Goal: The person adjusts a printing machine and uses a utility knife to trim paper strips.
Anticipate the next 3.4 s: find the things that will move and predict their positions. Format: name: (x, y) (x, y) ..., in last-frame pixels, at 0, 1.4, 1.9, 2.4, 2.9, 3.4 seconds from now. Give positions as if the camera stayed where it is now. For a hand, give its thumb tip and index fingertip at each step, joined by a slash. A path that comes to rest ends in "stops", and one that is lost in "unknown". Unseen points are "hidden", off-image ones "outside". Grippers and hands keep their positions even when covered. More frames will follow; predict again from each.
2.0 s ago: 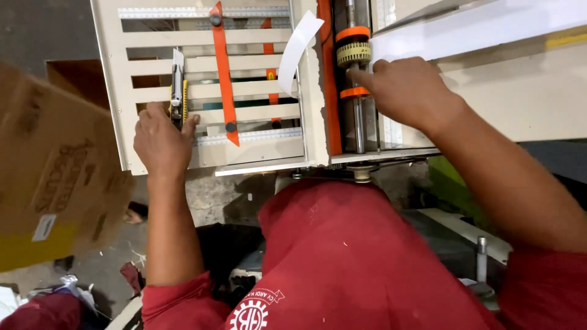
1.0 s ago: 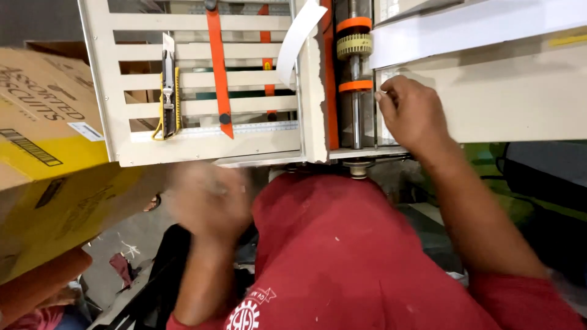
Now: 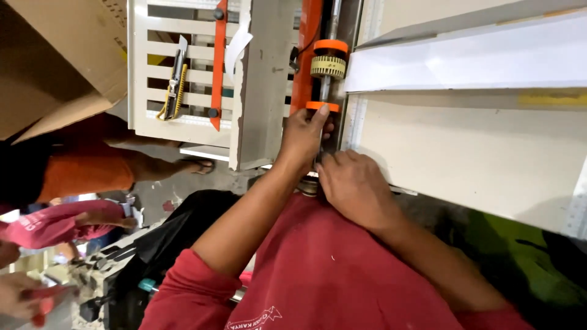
orange roller ring: (322, 106) (338, 106) (338, 106) (333, 103) stops
left hand: (328, 107)/(329, 118) (327, 109)/(321, 55) unknown

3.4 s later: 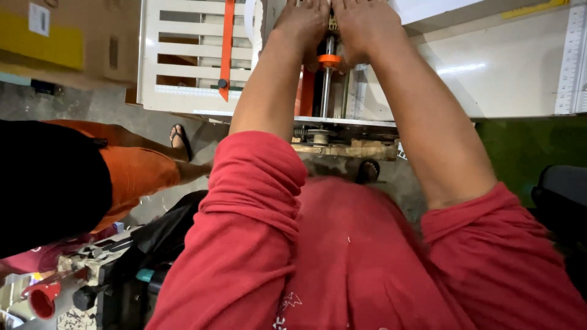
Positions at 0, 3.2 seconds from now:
orange roller ring: (328, 60) (330, 43)
right hand: (342, 72)/(337, 1) (342, 59)/(341, 14)

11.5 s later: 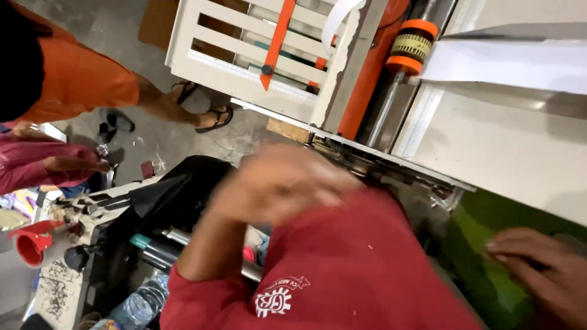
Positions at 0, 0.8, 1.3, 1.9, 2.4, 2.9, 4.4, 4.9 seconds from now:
right hand: (500, 254)/(491, 243) (450, 187)/(465, 191) (505, 319)/(509, 313) (389, 192)/(386, 191) (378, 234)/(373, 232) (453, 270)/(448, 253) (404, 107)/(406, 93) (413, 99)/(414, 93)

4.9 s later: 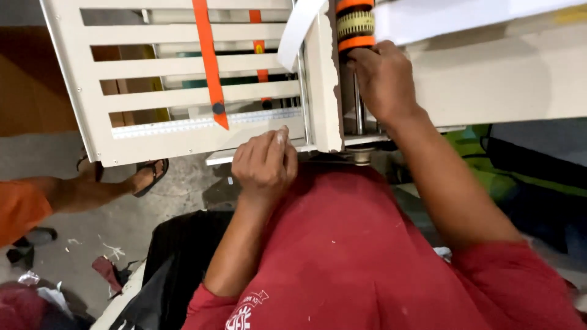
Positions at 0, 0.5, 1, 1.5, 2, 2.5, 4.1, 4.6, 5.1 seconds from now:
narrow white paper strip: (297, 29) (297, 29) (297, 29) (297, 29) (297, 29) (297, 29) (297, 29) outside (300, 74)
black cloth: hidden hidden hidden (379, 100) (377, 105) (397, 127) (459, 188) (499, 260) (418, 226)
left hand: (282, 142)/(283, 130) (279, 138)/(279, 127) (281, 139)/(281, 129) (280, 137)/(279, 128) (284, 134)/(283, 128) (282, 135)/(281, 129) (271, 118)/(266, 101) (247, 48)/(244, 28) (266, 221)/(262, 199)
right hand: (357, 72)/(354, 65) (356, 88)/(350, 83) (352, 77)/(348, 67) (372, 78)/(378, 70) (364, 72)/(367, 74) (367, 77)/(360, 61) (491, 178)/(483, 179) (497, 269)/(506, 251) (406, 230)/(408, 229)

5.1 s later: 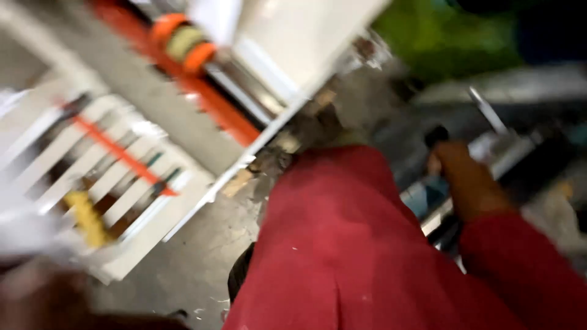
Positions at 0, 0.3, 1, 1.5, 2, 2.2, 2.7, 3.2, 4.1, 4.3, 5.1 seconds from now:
narrow white paper strip: (23, 215) (107, 188) (228, 87) (261, 61) (273, 99) (293, 103) (277, 80) (253, 79) (245, 19) (232, 25) (221, 26)
black cloth: (437, 139) (412, 186) hidden hidden hidden hidden hidden hidden hidden hidden hidden
left hand: (108, 319)/(94, 306) (126, 240)/(105, 216) (224, 137)/(171, 87) (225, 114)/(242, 95) (276, 109)/(278, 101) (277, 130)/(275, 120) (269, 152)/(251, 141) (317, 106)/(276, 79) (213, 78)/(207, 75) (205, 75)/(210, 68) (202, 74)/(212, 66)
right hand: (427, 151)/(430, 148) (408, 165)/(413, 167) (244, 65)/(226, 26) outside (315, 66)/(272, 25) (335, 102)/(306, 79) (345, 9)/outside (293, 77)/(264, 45) (247, 2)/outside (238, 5)/outside (224, 17)/(227, 2)

